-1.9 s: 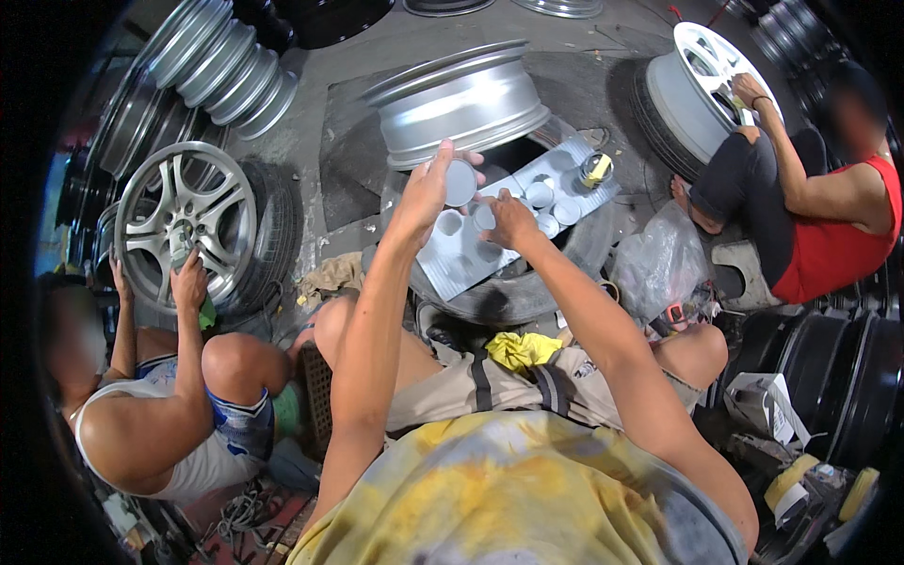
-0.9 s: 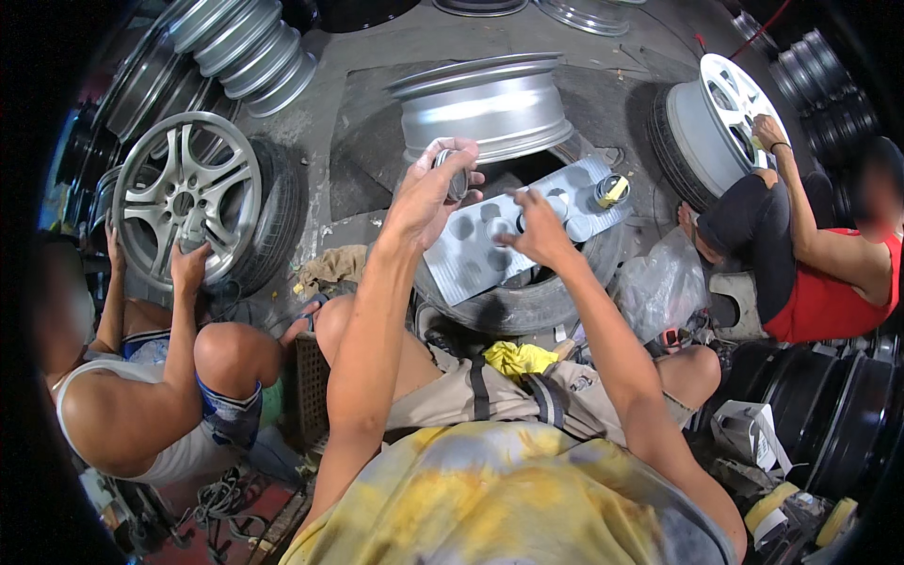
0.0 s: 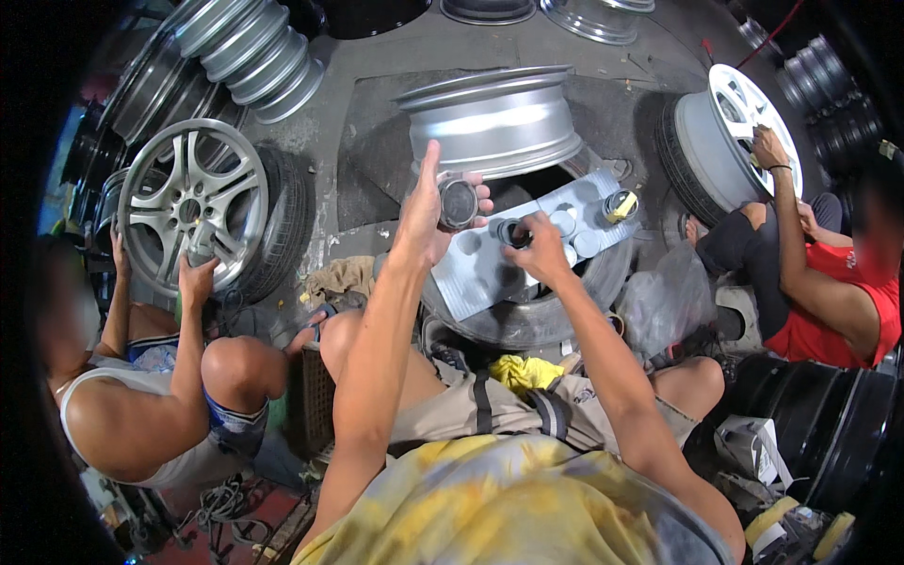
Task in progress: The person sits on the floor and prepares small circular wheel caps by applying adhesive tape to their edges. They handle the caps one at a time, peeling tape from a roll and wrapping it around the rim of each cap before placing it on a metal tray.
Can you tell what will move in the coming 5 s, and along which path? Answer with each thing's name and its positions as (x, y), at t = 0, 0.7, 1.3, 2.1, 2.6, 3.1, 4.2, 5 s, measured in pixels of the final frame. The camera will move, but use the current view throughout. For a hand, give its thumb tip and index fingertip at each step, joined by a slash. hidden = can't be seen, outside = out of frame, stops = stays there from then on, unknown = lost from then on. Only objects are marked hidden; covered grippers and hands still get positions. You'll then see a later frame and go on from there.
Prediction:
stack of grey wheel caps: (456, 202) (569, 244) (641, 269) (614, 230) (622, 289) (634, 375) (610, 395) (617, 368)
yellow masking tape roll: hidden (632, 345) (632, 345) (605, 325) (666, 284) (660, 312) (643, 328) (647, 313)
left hand: (435, 142)/(479, 177) (584, 190)/(588, 220) (640, 233)/(631, 243) (611, 234)/(609, 220) (617, 292)/(630, 267) (616, 394)/(633, 358) (586, 407)/(614, 374) (580, 373)/(612, 356)
right hand: (509, 249)/(523, 234) (551, 272)/(583, 241) (625, 286)/(654, 264) (595, 335)/(598, 329) (659, 320)/(663, 309) (666, 338)/(674, 319) (656, 372)/(656, 361) (657, 339)/(668, 337)

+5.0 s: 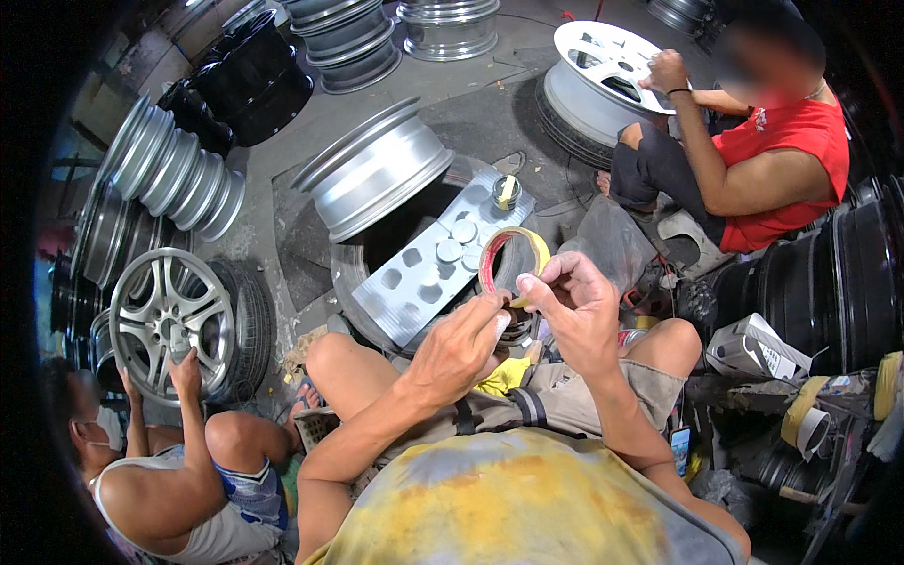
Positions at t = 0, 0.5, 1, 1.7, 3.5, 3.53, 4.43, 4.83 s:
stack of grey wheel caps: (517, 326) (515, 317) (516, 319) (519, 317) (477, 278) (476, 276) (496, 315) (457, 293)
yellow masking tape roll: (514, 266) (510, 257) (511, 258) (511, 261) (506, 302) (504, 301) (513, 309) (501, 291)
left hand: (487, 344)/(501, 317) (491, 343)/(500, 307) (493, 341)/(504, 304) (501, 343)/(507, 304) (488, 295)/(467, 267) (487, 296)/(466, 268) (502, 332)/(496, 299) (474, 304)/(449, 279)
right hand: (525, 282)/(541, 276) (527, 275)/(535, 261) (529, 271)/(536, 260) (528, 272)/(534, 264) (506, 298)/(507, 313) (506, 297)/(508, 313) (539, 269)/(492, 290) (518, 268)/(502, 300)

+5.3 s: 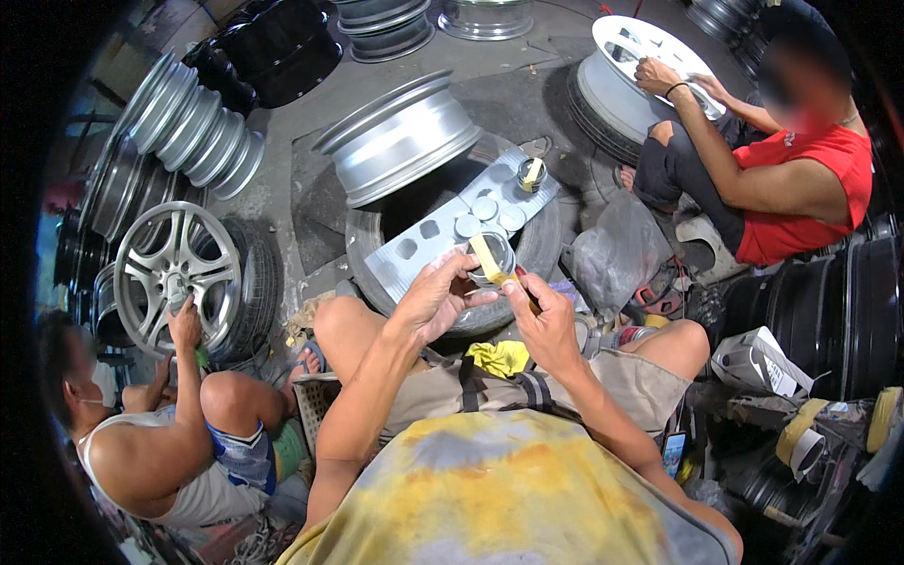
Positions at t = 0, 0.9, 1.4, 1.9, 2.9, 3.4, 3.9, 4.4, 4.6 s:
stack of grey wheel caps: (489, 260) (461, 323) (501, 175) stops
yellow masking tape roll: (520, 294) (530, 296) (559, 290) (594, 276) (582, 288) stops
round grey wheel cap: (484, 208) (484, 208) (484, 208) (494, 202) (480, 192) (400, 166) (355, 174) (308, 175) (300, 174)
small piece of sandpaper: hidden hidden hidden hidden (529, 345) (546, 301) (408, 166) (370, 182) (357, 195)
left hand: (474, 256)/(482, 246) (458, 345)/(474, 301) (498, 195)/(497, 167) (496, 222)/(480, 194) (477, 174)/(481, 194) (393, 146)/(438, 155) (364, 158)/(411, 160) (339, 163)/(370, 159) (337, 160)/(365, 155)
right hand: (509, 287)/(514, 293) (515, 330)/(525, 322) (546, 306)/(552, 304) (578, 291)/(585, 291) (532, 349)/(539, 337) (544, 298)/(550, 299) (408, 181)/(405, 164) (365, 196)/(359, 170) (361, 199)/(352, 174)

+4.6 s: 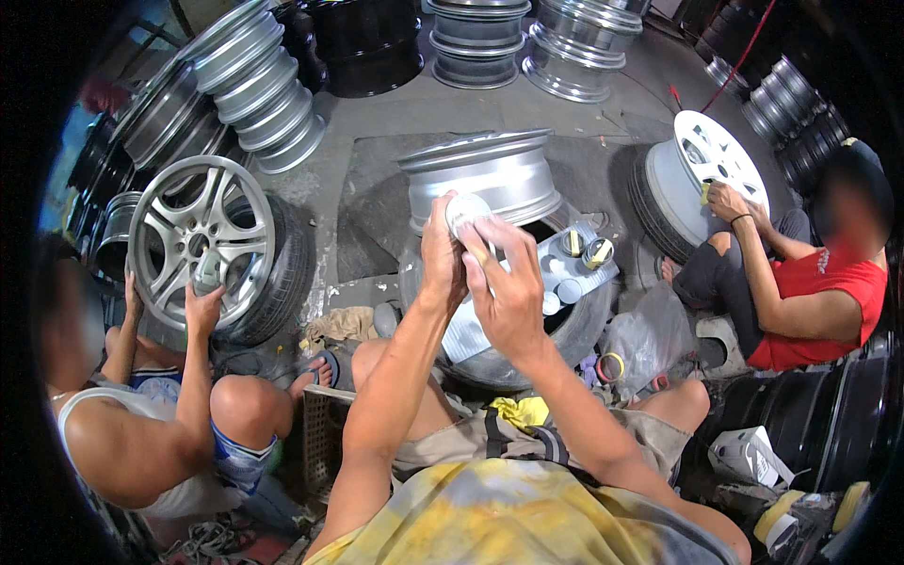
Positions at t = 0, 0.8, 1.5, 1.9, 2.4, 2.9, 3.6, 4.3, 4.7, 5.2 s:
round grey wheel cap: (468, 215) (503, 227) (525, 239) (524, 256) (536, 262) (528, 262) (547, 278) (542, 239) (538, 243) (549, 250)
small piece of sandpaper: (476, 242) (494, 265) (545, 238) (523, 244) (531, 241) (536, 271) (547, 244) (540, 262) (540, 229) (550, 231)
left hand: (451, 193)/(479, 198) (471, 199)/(497, 211) (506, 200)/(527, 224) (470, 190)/(528, 235) (481, 193)/(529, 255) (489, 196)/(524, 247) (501, 194)/(536, 262) (499, 202)/(534, 220) (505, 204)/(531, 218) (506, 209)/(531, 226)
right hand: (479, 247)/(477, 219) (503, 265)/(501, 248) (540, 253)/(543, 233) (518, 270)/(515, 242) (516, 268)/(520, 238) (525, 285)/(527, 258) (538, 269)/(540, 243) (526, 267)/(528, 241) (525, 248)/(526, 226) (528, 247)/(525, 227)

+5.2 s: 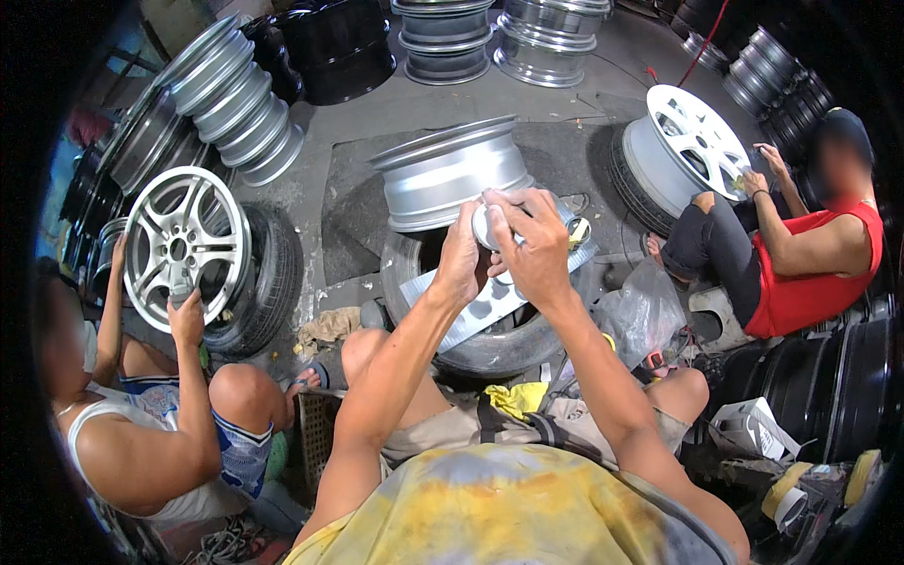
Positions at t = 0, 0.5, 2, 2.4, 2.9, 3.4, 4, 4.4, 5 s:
round grey wheel cap: (489, 226) (487, 230) (493, 233) (496, 236) (503, 246) (512, 248) (535, 247) (532, 250) (533, 259)
small piece of sandpaper: (506, 212) (512, 229) (481, 254) (502, 268) (501, 253) (561, 237) (570, 243) (568, 249) (565, 250)
left hand: (463, 196)/(490, 210) (475, 201)/(501, 217) (475, 200)/(504, 214) (487, 203)/(507, 220) (489, 210)/(513, 230) (503, 212)/(525, 239) (540, 261)/(536, 241) (538, 258)/(528, 246) (544, 263)/(536, 251)
right hand: (485, 230)/(480, 211) (503, 241)/(500, 222) (497, 267)/(490, 238) (511, 295)/(498, 261) (510, 282)/(502, 250) (553, 252)/(552, 233) (563, 252)/(559, 242) (551, 256)/(549, 246) (562, 254)/(546, 242)

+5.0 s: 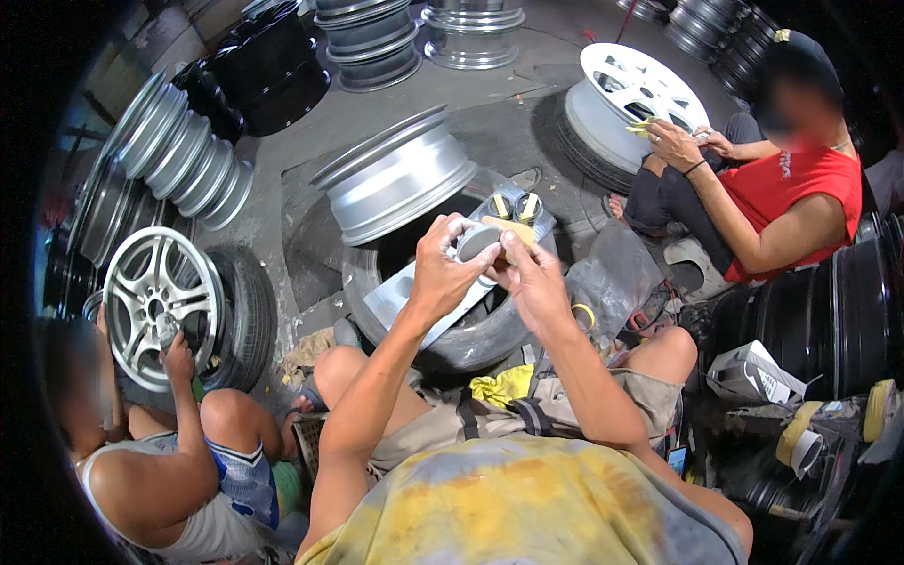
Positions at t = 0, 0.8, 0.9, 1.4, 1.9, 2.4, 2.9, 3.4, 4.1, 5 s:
round grey wheel cap: (479, 246) (493, 240) (489, 244) (481, 250) (491, 261) (491, 249) (488, 249) (472, 250) (466, 256) (468, 234)
small piece of sandpaper: (510, 230) (515, 244) (507, 241) (508, 240) (502, 244) (514, 242) (510, 235) (492, 246) (498, 245) (462, 247)
left hand: (491, 248)/(480, 237) (491, 252)/(484, 236) (484, 260)/(481, 239) (494, 256)/(491, 248) (500, 262)/(496, 251) (506, 259)/(488, 253) (501, 246)/(493, 255) (457, 215)/(482, 236) (453, 212)/(479, 244) (441, 219)/(473, 232)
right hand: (507, 235)/(490, 226) (519, 233)/(508, 229) (508, 245)/(503, 234) (508, 263)/(507, 245) (507, 257)/(508, 234) (510, 257)/(506, 239) (508, 257)/(502, 236) (485, 271)/(482, 240) (492, 278)/(487, 246) (462, 269)/(454, 238)

